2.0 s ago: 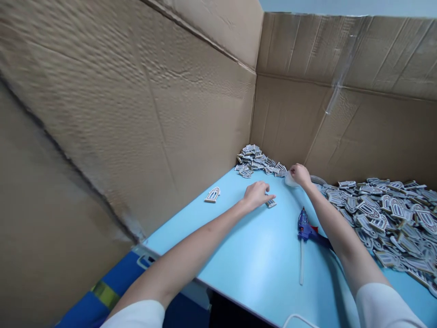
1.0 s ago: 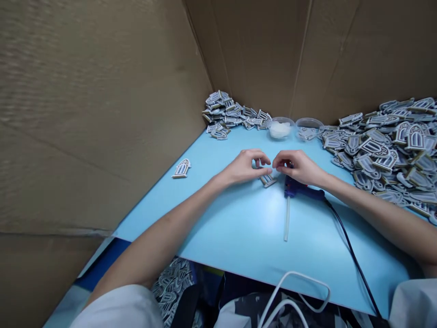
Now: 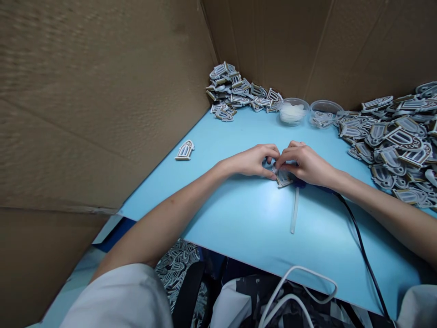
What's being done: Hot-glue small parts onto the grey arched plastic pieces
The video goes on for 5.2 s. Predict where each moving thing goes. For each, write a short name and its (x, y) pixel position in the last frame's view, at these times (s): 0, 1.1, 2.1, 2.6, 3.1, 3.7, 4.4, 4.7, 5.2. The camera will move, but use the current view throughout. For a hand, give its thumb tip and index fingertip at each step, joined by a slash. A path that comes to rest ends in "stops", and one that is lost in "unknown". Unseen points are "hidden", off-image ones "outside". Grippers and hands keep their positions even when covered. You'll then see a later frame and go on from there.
blue hot glue gun: (300, 183) (302, 174) (328, 165) (349, 152) (347, 153) (331, 167) (320, 169) stops
grey arched plastic piece: (282, 177) (281, 175) (288, 174) (292, 174) (294, 174) (291, 171) stops
left hand: (278, 181)/(277, 172) (278, 180)/(287, 168) (287, 183)/(293, 167) (288, 180)/(297, 178) (289, 179)/(301, 180) (287, 177)/(293, 162) (289, 178)/(292, 166) (290, 178)/(293, 163) (289, 178)/(293, 161)
right hand: (280, 168)/(275, 172) (309, 184)/(318, 180) (317, 174)/(317, 183) (341, 156)/(334, 169) (339, 158)/(332, 170) (321, 174)/(321, 183) (312, 176)/(320, 188) (312, 176)/(324, 189) (311, 175)/(325, 188)

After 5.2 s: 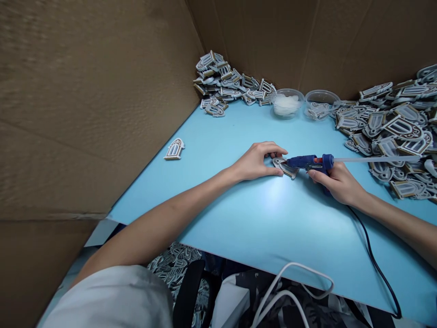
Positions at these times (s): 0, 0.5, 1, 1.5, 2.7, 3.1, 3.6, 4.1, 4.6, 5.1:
blue hot glue gun: (315, 164) (338, 146) (335, 148) (319, 164) (315, 166) (315, 166) (318, 163) (324, 161) (340, 149) (332, 160)
left hand: (285, 175)/(288, 157) (285, 172)/(292, 156) (277, 168)/(290, 163) (276, 170)/(283, 162) (283, 174)/(283, 164) (282, 174)/(283, 164) (284, 176)/(284, 165) (284, 176)/(284, 165) (283, 178)/(284, 166) (279, 177)/(279, 169)
right hand: (307, 171)/(321, 183) (331, 152)/(322, 162) (328, 153)/(324, 165) (310, 172)/(313, 181) (305, 173)/(318, 185) (305, 175)/(319, 186) (308, 171)/(310, 181) (312, 167)/(314, 179) (325, 154)/(325, 167) (315, 167)/(318, 179)

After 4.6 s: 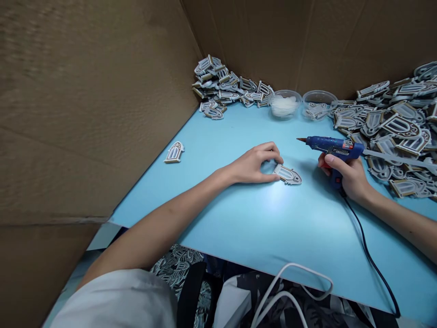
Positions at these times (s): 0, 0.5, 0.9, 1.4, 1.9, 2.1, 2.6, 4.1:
blue hot glue gun: (337, 149) (328, 159) (316, 169) (316, 169) (315, 170) (316, 168) (316, 167) (323, 162)
right hand: (321, 154)/(323, 166) (312, 167)/(315, 178) (304, 177)/(310, 187) (304, 178)/(314, 188) (303, 178)/(319, 188) (304, 178)/(309, 185) (304, 177)/(307, 183) (310, 170)/(315, 180)

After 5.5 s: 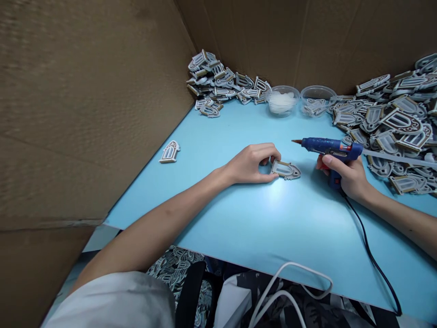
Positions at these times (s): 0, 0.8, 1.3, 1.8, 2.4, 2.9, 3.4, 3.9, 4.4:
blue hot glue gun: (335, 150) (331, 150) (334, 149) (335, 146) (321, 151) (341, 132) (338, 148) (317, 165) (316, 166)
left hand: (278, 173)/(278, 165) (282, 183)/(273, 169) (283, 184)/(273, 169) (282, 183)/(274, 169) stops
right hand: (319, 156)/(320, 169) (352, 138)/(320, 164) (344, 140)/(319, 161) (325, 150)/(322, 160) (310, 174)/(314, 155) (317, 164)/(323, 144) (324, 152)/(322, 167) (302, 172)/(311, 184) (302, 173)/(312, 186)

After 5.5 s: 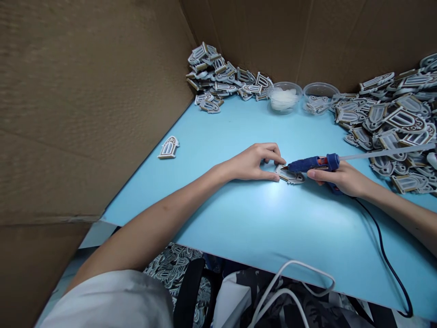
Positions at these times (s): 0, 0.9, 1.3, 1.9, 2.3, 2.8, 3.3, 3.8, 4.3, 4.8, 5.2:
blue hot glue gun: (319, 164) (319, 164) (319, 164) (319, 164) (341, 148) (340, 148) (352, 141) (309, 163) (317, 166) (307, 162) (307, 162)
grey arched plastic piece: (290, 175) (291, 175) (290, 175) (290, 175) (290, 176) (290, 177) (283, 160) (356, 95) hidden hidden hidden
grey arched plastic piece: hidden hidden hidden hidden hidden hidden hidden hidden hidden (204, 95) (227, 124)
left hand: (281, 181)/(288, 168) (281, 181)/(288, 167) (281, 181)/(288, 167) (281, 180)/(288, 168) (281, 181)/(287, 168) (282, 181)/(285, 169) (273, 163)/(273, 156) (353, 96)/(327, 108) (377, 75)/(369, 44) (227, 111)/(219, 103) (248, 135)/(240, 132)
right hand: (304, 173)/(318, 182) (303, 173)/(317, 181) (303, 174)/(316, 181) (303, 174)/(316, 181) (329, 151)/(323, 167) (320, 151)/(323, 164) (343, 136)/(325, 158) (308, 176)/(307, 164) (317, 173)/(314, 162) (318, 159)/(321, 156) (320, 137)/(321, 138)

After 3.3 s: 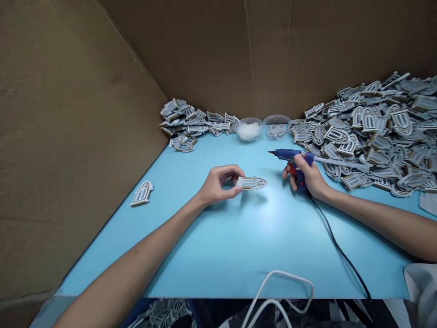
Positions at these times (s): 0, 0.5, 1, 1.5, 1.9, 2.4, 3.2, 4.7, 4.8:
blue hot glue gun: (294, 159) (275, 181) (281, 181) (270, 181) stops
grey arched plastic piece: (251, 183) (292, 125) hidden hidden hidden hidden hidden hidden hidden
grey arched plastic piece: hidden hidden hidden (177, 139) (200, 161) (235, 193) (236, 192) (240, 197) (240, 197)
small translucent white insert: hidden hidden hidden hidden hidden (241, 123) (238, 179) (236, 192) (237, 192)
left hand: (242, 187)/(242, 181) (287, 128)/(276, 137) (305, 109)/(295, 90) (200, 149)/(191, 143) (220, 167)/(214, 165) (235, 211)/(240, 184) (237, 206)/(239, 174) (237, 209)/(243, 177) (237, 209)/(243, 177)
right hand: (290, 156)/(287, 173) (278, 192)/(277, 181) (285, 188)/(281, 179) (282, 176)/(284, 172) (278, 158)/(281, 158) (237, 122)/(241, 121) (243, 182)/(236, 181) (241, 188)/(236, 194) (242, 188)/(235, 193)

